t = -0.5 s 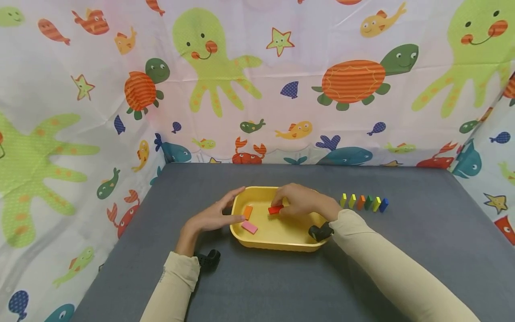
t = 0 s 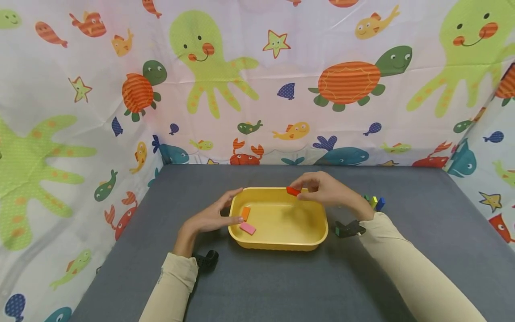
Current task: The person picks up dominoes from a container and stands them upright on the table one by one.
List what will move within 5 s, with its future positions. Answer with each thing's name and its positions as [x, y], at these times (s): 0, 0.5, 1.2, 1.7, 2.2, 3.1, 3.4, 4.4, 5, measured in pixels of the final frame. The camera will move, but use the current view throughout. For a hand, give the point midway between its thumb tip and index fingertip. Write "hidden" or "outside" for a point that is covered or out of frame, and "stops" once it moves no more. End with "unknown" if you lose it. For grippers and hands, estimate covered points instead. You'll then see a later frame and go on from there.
red domino: [293, 191] [336, 182] [392, 188] [390, 203] stops
right hand: [295, 195] [338, 184] [392, 191] [391, 204] [389, 205] [347, 174] [308, 181] [254, 224] [252, 228]

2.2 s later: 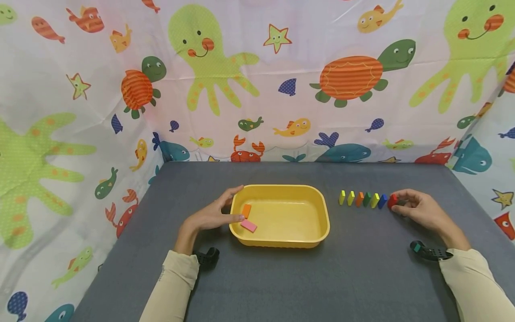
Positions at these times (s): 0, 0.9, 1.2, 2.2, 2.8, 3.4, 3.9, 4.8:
pink domino: [249, 225] [249, 225] [249, 225] [249, 225] [248, 227] [270, 213] stops
right hand: [391, 202] [349, 171] [309, 178] [255, 222] [253, 226] [271, 211] [274, 207] [268, 212]

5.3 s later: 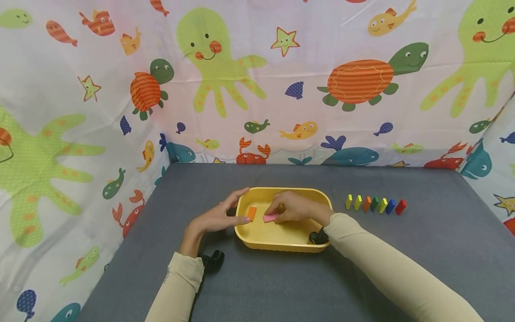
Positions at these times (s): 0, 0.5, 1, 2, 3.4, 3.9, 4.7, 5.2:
pink domino: [270, 217] [273, 216] [300, 194] [402, 183] [413, 207] stops
right hand: [271, 218] [275, 216] [301, 197] [399, 187] [410, 207] [406, 188] [309, 178] [277, 196]

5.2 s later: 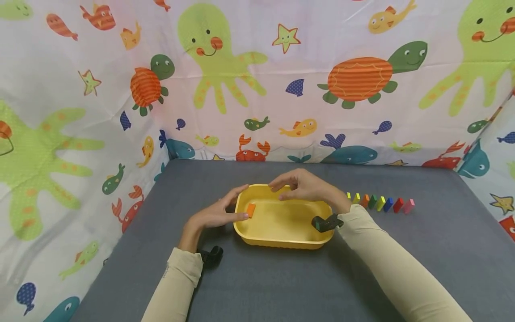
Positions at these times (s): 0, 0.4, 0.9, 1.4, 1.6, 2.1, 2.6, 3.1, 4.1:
orange domino: [250, 210] [250, 210] [252, 211] [265, 210] [263, 212] [261, 213] [262, 213] [261, 213] [275, 199]
right hand: [276, 193] [265, 202] [258, 211] [269, 208] [270, 209] [265, 209] [261, 212] [262, 213] [276, 201]

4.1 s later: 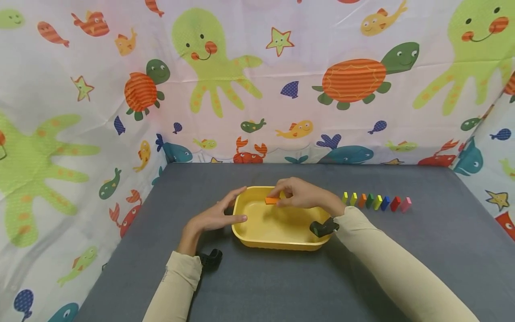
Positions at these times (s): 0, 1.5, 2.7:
orange domino: [272, 200] [398, 180] [417, 205]
right hand: [273, 202] [397, 183] [415, 205]

